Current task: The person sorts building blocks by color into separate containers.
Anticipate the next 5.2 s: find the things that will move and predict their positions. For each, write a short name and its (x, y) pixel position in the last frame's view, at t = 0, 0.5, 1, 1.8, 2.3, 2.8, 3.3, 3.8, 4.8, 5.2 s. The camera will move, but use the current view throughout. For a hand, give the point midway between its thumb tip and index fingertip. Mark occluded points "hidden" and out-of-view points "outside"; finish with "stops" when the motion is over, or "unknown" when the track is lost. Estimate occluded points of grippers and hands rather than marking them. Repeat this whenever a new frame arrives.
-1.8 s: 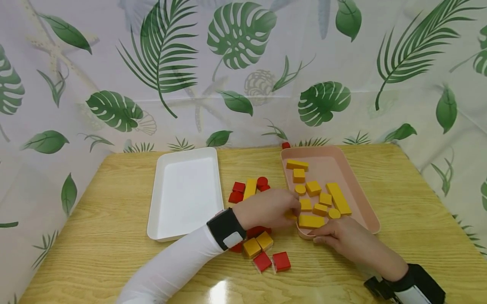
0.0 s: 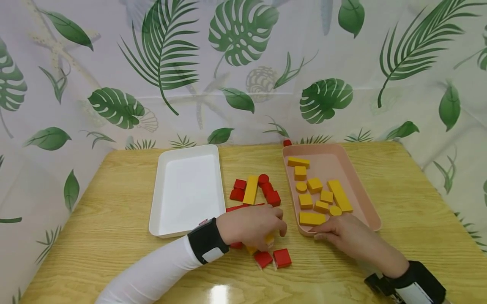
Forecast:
yellow cube: (270, 240) (274, 238) (292, 207) (305, 186) (300, 183) stops
long yellow block: (250, 190) (250, 190) (250, 190) (250, 190) (250, 190) (251, 196) (247, 196) (292, 170) (325, 185) (335, 190)
left hand: (281, 236) (280, 235) (301, 206) (310, 184) (277, 176) (268, 185) (261, 188) (295, 173) (344, 191) (326, 205)

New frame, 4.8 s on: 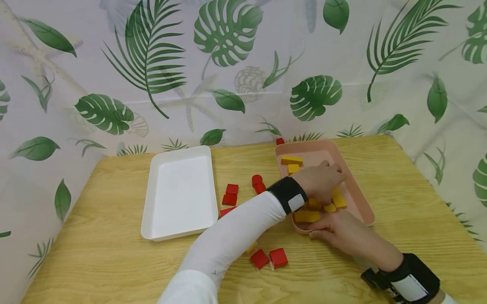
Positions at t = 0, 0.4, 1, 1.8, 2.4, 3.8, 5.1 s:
long yellow block: (313, 182) (326, 188) stops
yellow cube: (251, 248) (251, 248) (247, 247) (283, 228) (315, 217) (302, 213) (302, 213)
left hand: (337, 187) (319, 202) (260, 238) (288, 224) (314, 216) (213, 226) (211, 228)
right hand: (309, 228) (307, 226) (308, 227) (308, 226) (308, 227) (307, 228) (276, 252)

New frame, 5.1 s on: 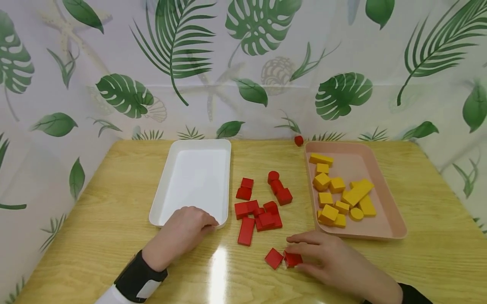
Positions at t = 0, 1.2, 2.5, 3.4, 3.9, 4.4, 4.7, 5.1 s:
red cube: (293, 258) (244, 198) (204, 196) stops
small red cylinder: (299, 140) (299, 140) (299, 140) (278, 138) (266, 137) (231, 165) (212, 181) (211, 177)
right hand: (294, 252) (251, 199) (267, 147) (297, 141) (273, 137) (220, 169) (221, 177) (226, 171)

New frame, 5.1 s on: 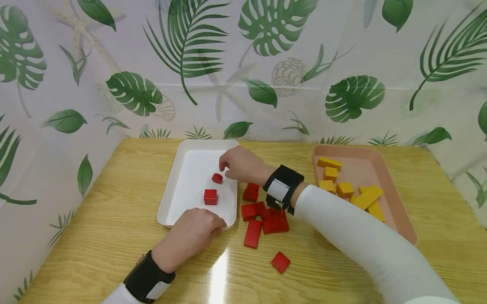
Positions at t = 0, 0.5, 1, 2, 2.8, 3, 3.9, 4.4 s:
red cube: hidden hidden (252, 185) (224, 194) (225, 203) stops
red cube: (248, 212) (248, 212) (248, 212) (248, 212) (248, 212) (248, 212) (249, 214) (240, 192)
right hand: (234, 172) (252, 178) (260, 187) (230, 195) (235, 197) (244, 195) (251, 212) (241, 193)

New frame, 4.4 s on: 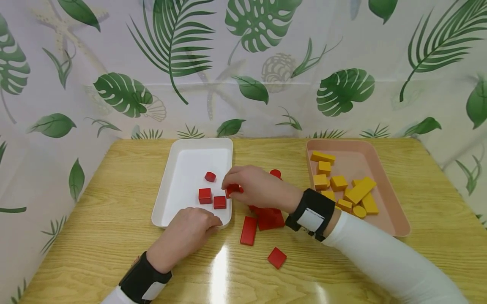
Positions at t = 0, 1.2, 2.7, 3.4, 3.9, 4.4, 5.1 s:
red cube: (233, 190) (219, 189) stops
red cylinder: (275, 174) (275, 174) (275, 174) (275, 174) (273, 174) (271, 174) (239, 166)
right hand: (235, 191) (240, 189) (228, 209) (229, 214) (248, 185) (273, 174) (245, 166)

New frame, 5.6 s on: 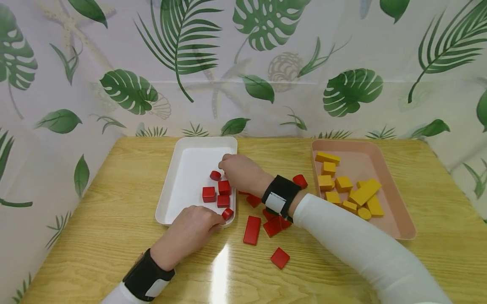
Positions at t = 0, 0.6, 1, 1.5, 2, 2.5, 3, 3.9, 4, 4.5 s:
red cylinder: (238, 169) (231, 173) (227, 175) stops
red triangular block: (247, 188) (247, 188) (247, 188) (242, 187) (242, 181) (222, 158) (214, 166) (218, 166) stops
red square block: (253, 200) (253, 200) (253, 200) (253, 200) (253, 200) (253, 200) (253, 200) (253, 200) (253, 199) (250, 190)
right hand: (232, 172) (229, 173) (236, 171) (250, 187) (251, 183) (232, 161) (224, 166) (254, 190) (256, 196) (256, 189)

